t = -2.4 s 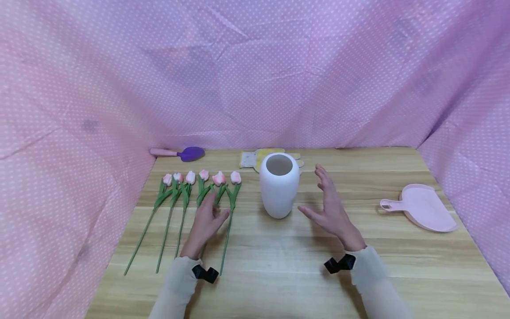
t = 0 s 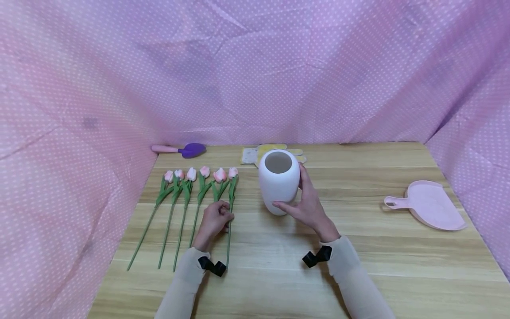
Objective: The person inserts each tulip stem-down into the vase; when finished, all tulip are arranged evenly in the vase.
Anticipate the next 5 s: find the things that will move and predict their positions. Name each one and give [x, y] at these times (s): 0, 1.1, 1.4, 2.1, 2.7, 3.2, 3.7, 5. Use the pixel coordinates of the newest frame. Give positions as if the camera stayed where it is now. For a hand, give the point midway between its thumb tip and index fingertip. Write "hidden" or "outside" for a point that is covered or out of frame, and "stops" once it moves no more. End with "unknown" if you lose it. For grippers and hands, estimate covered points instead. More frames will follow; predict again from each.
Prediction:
pink tulip: [231, 211] [222, 205] [216, 204] [200, 205] [194, 201] [187, 193] [182, 184] [201, 157]
left hand: [230, 213] [219, 206] [212, 204] [200, 203] [193, 199] [183, 192] [178, 179] [203, 153]

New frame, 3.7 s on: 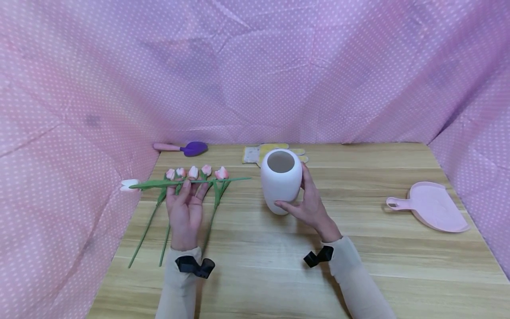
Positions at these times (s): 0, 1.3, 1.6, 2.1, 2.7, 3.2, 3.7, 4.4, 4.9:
pink tulip: [185, 183] [204, 155] [215, 153] [223, 150] [234, 138] [253, 128] [267, 126] [279, 143] [282, 144]
left hand: [181, 177] [206, 152] [219, 151] [229, 149] [242, 139] [261, 134] [273, 134] [283, 149] [283, 150]

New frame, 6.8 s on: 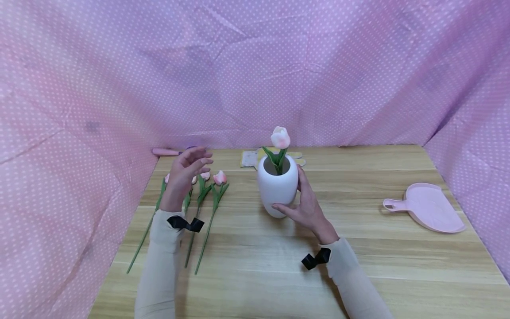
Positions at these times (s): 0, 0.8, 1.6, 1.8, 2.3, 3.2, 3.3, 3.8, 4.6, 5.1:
pink tulip: [214, 214] [214, 214] [214, 214] [214, 214] [214, 215] [216, 218] [216, 218] [215, 217] [205, 216] [195, 217]
left hand: [202, 154] [200, 196] [210, 214] [211, 214] [211, 215] [213, 217] [213, 217] [212, 217] [199, 215] [189, 216]

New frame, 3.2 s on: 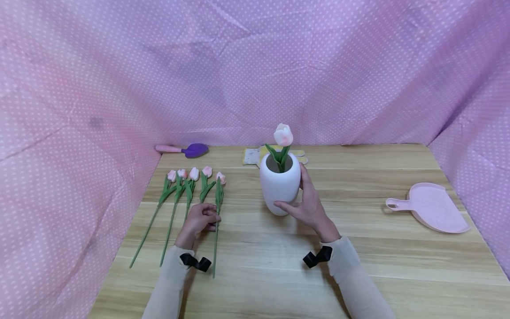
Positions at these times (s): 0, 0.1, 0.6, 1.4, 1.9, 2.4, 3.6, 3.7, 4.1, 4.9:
pink tulip: [218, 215] [218, 215] [217, 214] [207, 212] [197, 213] [190, 215] [181, 201] [181, 199] [181, 191] [188, 173]
left hand: [215, 214] [215, 214] [214, 214] [201, 212] [191, 212] [183, 215] [171, 196] [170, 194] [170, 186] [177, 171]

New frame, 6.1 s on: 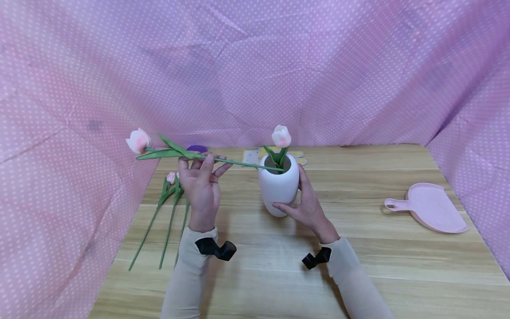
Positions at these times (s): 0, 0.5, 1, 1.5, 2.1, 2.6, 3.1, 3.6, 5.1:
pink tulip: [210, 158] [224, 157] [237, 156] [246, 158] [255, 161] [271, 166] stops
left hand: [202, 153] [222, 151] [235, 151] [247, 154] [257, 159] [257, 162] [250, 163] [216, 162] [190, 190]

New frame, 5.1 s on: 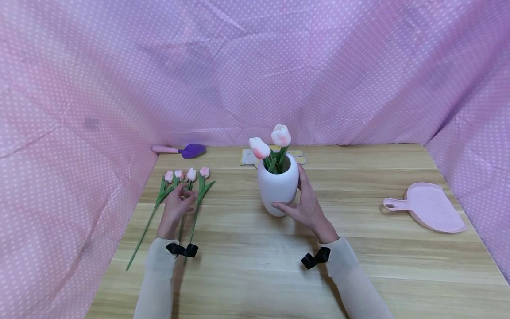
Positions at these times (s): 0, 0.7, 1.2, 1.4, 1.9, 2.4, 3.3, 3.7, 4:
left hand: [189, 190] [196, 208] [195, 209] [194, 210] [198, 208] [200, 206] [196, 206] [194, 207] [192, 209]

